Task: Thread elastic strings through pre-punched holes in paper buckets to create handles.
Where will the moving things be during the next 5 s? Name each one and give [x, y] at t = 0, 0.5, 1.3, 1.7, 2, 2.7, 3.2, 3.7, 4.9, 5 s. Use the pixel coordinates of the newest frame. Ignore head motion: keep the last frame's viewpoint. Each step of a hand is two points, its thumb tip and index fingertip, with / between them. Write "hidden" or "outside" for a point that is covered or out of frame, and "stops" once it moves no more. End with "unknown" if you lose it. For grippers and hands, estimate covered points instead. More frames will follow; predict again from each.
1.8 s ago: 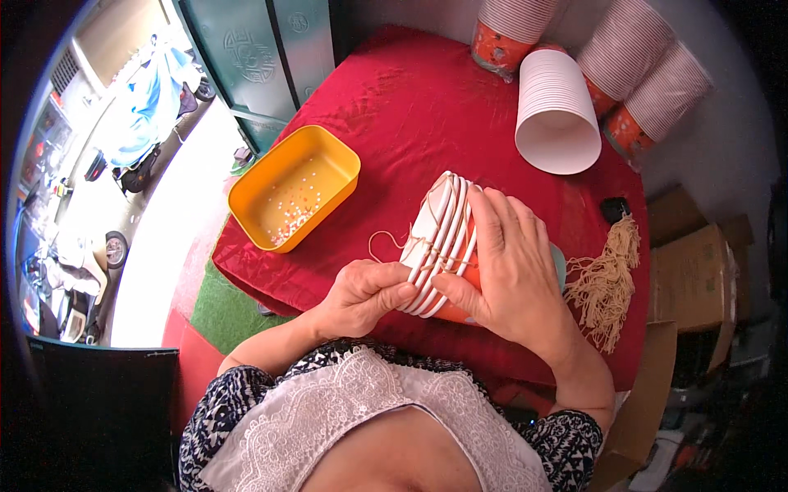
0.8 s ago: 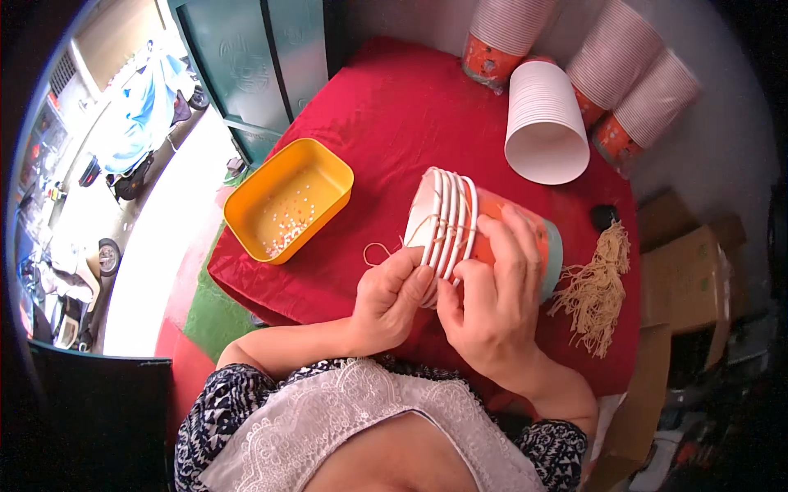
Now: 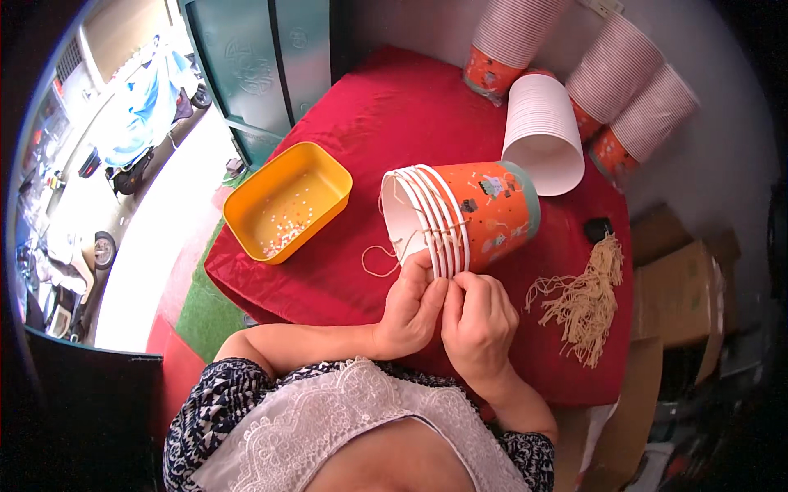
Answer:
stack of orange paper buckets with string handles: [462, 218] [467, 228] [469, 227] [471, 230] [471, 232] [469, 233] [471, 223] [481, 162] [428, 94] [425, 87]
left hand: [442, 282]/[445, 251] [442, 290]/[457, 270] [436, 293]/[449, 265] [438, 291]/[450, 264] [445, 294]/[451, 264] [446, 297]/[448, 275] [442, 283]/[448, 265] [434, 240]/[440, 210] [434, 154]/[429, 140] [430, 148]/[427, 134]
right hand: [453, 282]/[463, 277] [455, 291]/[465, 291] [456, 288]/[463, 289] [459, 289]/[469, 287] [461, 290]/[471, 289] [464, 289]/[475, 293] [465, 278]/[478, 278] [552, 196]/[542, 169] [454, 110]/[483, 83] [449, 103]/[479, 76]

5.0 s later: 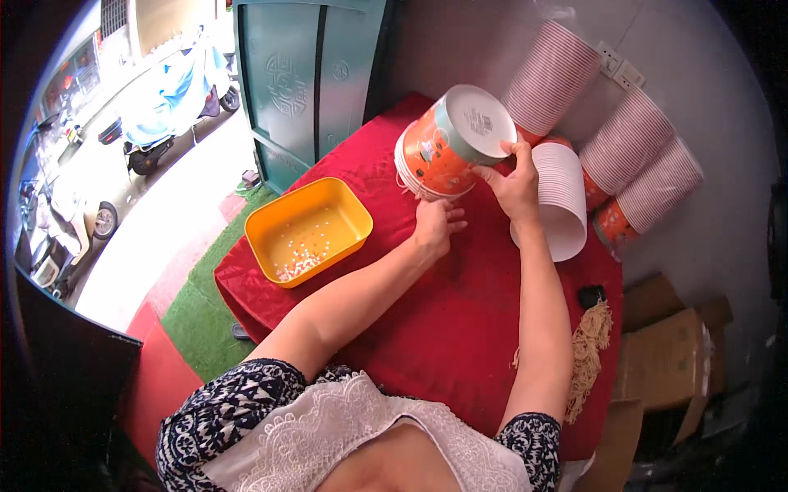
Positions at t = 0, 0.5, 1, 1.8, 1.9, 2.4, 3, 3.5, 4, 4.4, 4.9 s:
stack of orange paper buckets with string handles: [452, 144] [444, 122] [435, 158] [433, 161] [433, 162] [449, 164] stops
single orange paper bucket: [561, 230] [561, 230] [561, 230] [561, 230] [561, 230] [561, 230] [555, 234] [550, 237] [535, 256] [500, 288] [462, 274]
left hand: [448, 203]/[446, 189] [445, 180]/[442, 169] [468, 223]/[474, 228] [475, 232]/[481, 236] [476, 233]/[481, 237] [479, 226]/[482, 227] [515, 214]/[506, 209] [509, 215]/[508, 204] [450, 259]/[486, 209] [448, 298]/[450, 214] [401, 239]/[421, 215]
right hand: [474, 166]/[504, 144] [476, 148]/[506, 130] [458, 166]/[482, 142] [452, 147]/[452, 134] [451, 149]/[451, 135] [585, 222]/[592, 215] [574, 242]/[581, 246] [570, 253]/[574, 244] [558, 283]/[546, 282] [518, 303]/[514, 293] [553, 334]/[553, 331]

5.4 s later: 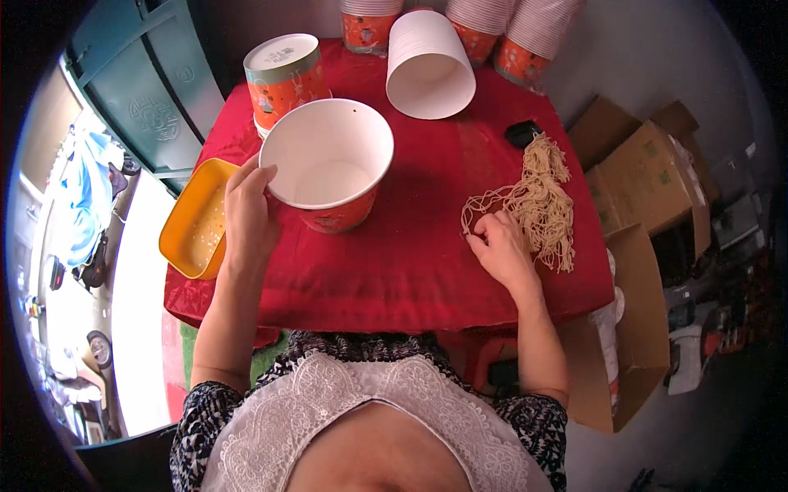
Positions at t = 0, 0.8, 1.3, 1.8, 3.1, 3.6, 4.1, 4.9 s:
single orange paper bucket: [327, 164] [324, 163] [324, 163] [324, 163] [337, 182] stops
beige elastic string: [483, 207] [444, 218] [383, 247] [422, 254] [404, 241] [393, 238] [392, 236] [450, 213]
left hand: [271, 167]/[285, 143] [342, 259]/[349, 258] [352, 261]/[355, 259] [346, 261]/[344, 265] [344, 242]/[339, 239] [337, 209]/[343, 208] [346, 215]/[356, 204] [376, 228]/[371, 228]
right hand: [473, 237]/[482, 234] [392, 257]/[398, 259] [399, 248]/[390, 245] [362, 266]/[368, 265] [408, 245]/[418, 257] [396, 247]/[409, 255] [394, 244]/[407, 249] [404, 209]/[399, 245]

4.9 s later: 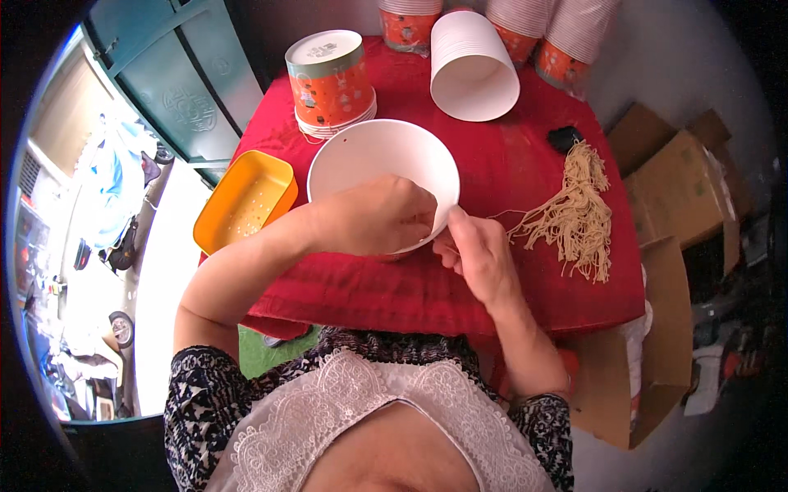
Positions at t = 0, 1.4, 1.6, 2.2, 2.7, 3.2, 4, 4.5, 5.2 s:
single orange paper bucket: [383, 182] [395, 131] [399, 128] [401, 127] [407, 128] [400, 130] stops
beige elastic string: [495, 216] [496, 218] [509, 212] [512, 214] [510, 213] [500, 194] [428, 232] stops
left hand: [421, 227]/[415, 227] [411, 191]/[411, 186] [410, 184]/[410, 180] [425, 177]/[422, 176] [423, 187]/[428, 183] [426, 184]/[424, 179] [420, 185]/[421, 179] [425, 182]/[423, 176] [418, 184]/[418, 185]
right hand: [450, 210]/[442, 246] [432, 188]/[432, 186] [440, 174]/[437, 169] [438, 180]/[435, 173] [436, 180]/[435, 178] [422, 206]/[439, 210] [432, 177]/[431, 169] [433, 177]/[437, 176] [436, 183]/[437, 183]

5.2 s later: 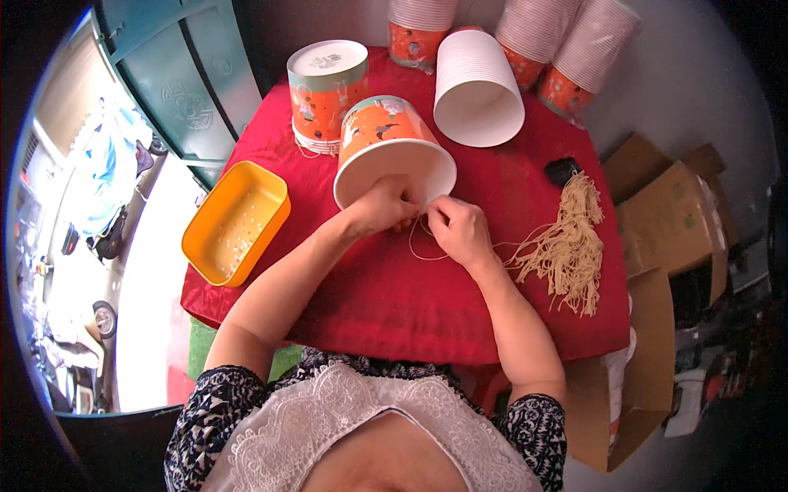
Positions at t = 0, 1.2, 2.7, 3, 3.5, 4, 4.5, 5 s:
beige elastic string: [421, 257] [423, 257] [424, 242] [422, 230] [429, 244] [420, 222] [441, 212] [474, 218]
left hand: [413, 210]/[413, 210] [411, 208]/[408, 200] [402, 199]/[398, 196] [416, 207]/[408, 212] [415, 202]/[408, 207] stops
right hand: [431, 210]/[433, 210] [432, 204]/[428, 187] [428, 221]/[429, 214] [430, 221]/[428, 212] [440, 220]/[440, 217] [432, 221]/[443, 222] [461, 205]/[473, 200] [424, 222]/[426, 217]

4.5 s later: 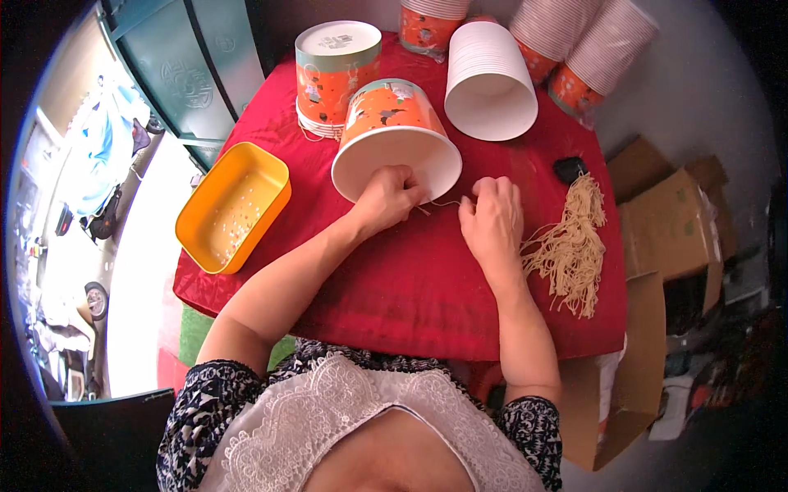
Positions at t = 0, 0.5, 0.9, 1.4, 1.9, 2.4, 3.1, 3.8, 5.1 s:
beige elastic string: [447, 204] [480, 213] [487, 212] [489, 212] [488, 212] [488, 213] [489, 211] [488, 212] [432, 205]
left hand: [425, 192]/[414, 199] [425, 188]/[417, 195] [425, 183]/[421, 190] [430, 184]/[426, 189] [425, 188]/[423, 190] [422, 199]/[423, 197] [425, 196]/[422, 195] [422, 192]/[417, 198] [416, 192]/[415, 194]
right hand: [467, 198]/[480, 194] [428, 214]/[431, 208] [437, 203]/[437, 195] [440, 200]/[443, 200] [442, 194]/[444, 193] [439, 190]/[443, 188] [435, 199]/[436, 192] [436, 201]/[435, 195] [453, 213]/[443, 204]

